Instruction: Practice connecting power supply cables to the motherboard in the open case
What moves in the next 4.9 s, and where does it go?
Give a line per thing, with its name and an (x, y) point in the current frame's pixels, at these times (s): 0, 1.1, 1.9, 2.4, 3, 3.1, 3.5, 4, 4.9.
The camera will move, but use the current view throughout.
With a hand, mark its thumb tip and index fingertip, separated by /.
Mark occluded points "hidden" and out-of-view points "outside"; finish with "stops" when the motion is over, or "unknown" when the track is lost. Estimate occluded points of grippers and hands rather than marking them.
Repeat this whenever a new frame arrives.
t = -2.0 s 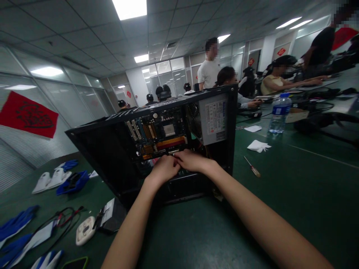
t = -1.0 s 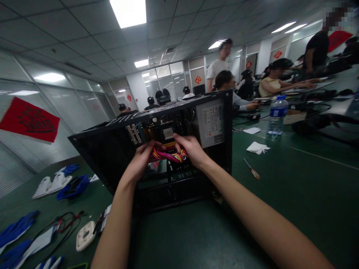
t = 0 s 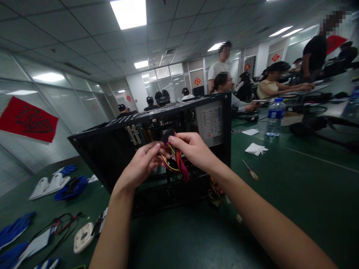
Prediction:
black power connector with multicolored cables: (168, 137) (160, 148) (166, 149) (169, 148) (161, 161) (159, 163) (156, 171) (158, 170) (159, 172)
left hand: (163, 146)/(167, 148) (163, 167)/(162, 137) (166, 161)/(173, 139) (169, 163)/(168, 139) (160, 171)/(169, 151) (158, 172)/(167, 153) (163, 186)/(165, 159) (171, 192)/(167, 155) (175, 206)/(171, 158)
right hand: (167, 137)/(174, 151) (162, 150)/(171, 165) (164, 154)/(166, 157) (168, 153)/(172, 161) (159, 177)/(155, 167) (158, 177)/(153, 169) (156, 187)/(154, 183) (158, 186)/(158, 182) (153, 192)/(155, 189)

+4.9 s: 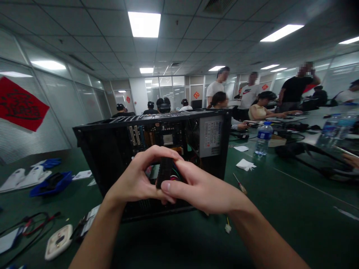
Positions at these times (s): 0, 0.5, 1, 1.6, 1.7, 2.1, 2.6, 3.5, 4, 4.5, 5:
black power connector with multicolored cables: (165, 172) (170, 167) (181, 147) (181, 146) (181, 143) (173, 138) (168, 162) (170, 163) stops
left hand: (178, 205)/(177, 160) (180, 190)/(180, 158) (179, 164)/(177, 148) (178, 161)/(182, 164) (176, 157)/(179, 162) (166, 151)/(166, 161) (165, 168)/(163, 175) (167, 165)/(164, 169) stops
right hand: (158, 190)/(158, 188) (166, 178)/(159, 156) (172, 152)/(173, 130) (176, 146)/(177, 132) (175, 145)/(180, 127) (169, 149)/(165, 153) (171, 165)/(171, 170) (171, 164)/(172, 173) (171, 163)/(172, 171) (171, 164)/(172, 167) unknown

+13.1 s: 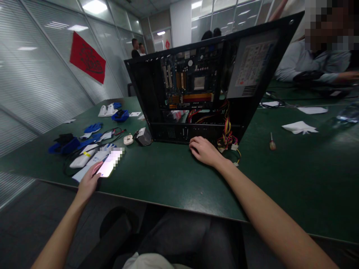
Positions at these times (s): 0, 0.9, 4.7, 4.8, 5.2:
smartphone with green-edged case: (110, 163) (111, 162) (352, 161) stops
right hand: (192, 148)/(190, 150) (192, 148)/(190, 149) (353, 164)/outside (356, 164)/outside outside

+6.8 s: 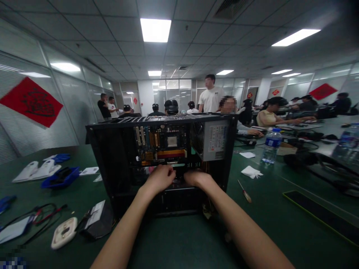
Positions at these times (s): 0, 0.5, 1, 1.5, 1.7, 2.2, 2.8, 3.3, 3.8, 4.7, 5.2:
black power connector with multicolored cables: (176, 177) (157, 154) (172, 160) (191, 156) (190, 152) (190, 147) (193, 143) (189, 144) (188, 145) (171, 166) (170, 167)
left hand: (175, 171)/(173, 177) (157, 147)/(158, 151) (177, 151)/(170, 164) (189, 160)/(188, 166) (183, 159)/(184, 155) (180, 155)/(180, 145) (185, 156)/(181, 139) (188, 162)/(181, 140) (184, 156)/(183, 144) (169, 170)/(169, 179) (170, 167)/(167, 172)
right hand: (177, 183)/(183, 183) (182, 146)/(184, 164) (175, 176)/(178, 181) (228, 132)/(215, 131) (185, 159)/(184, 150) (186, 155)/(182, 150) (188, 151)/(188, 129) (185, 151)/(183, 133) unknown

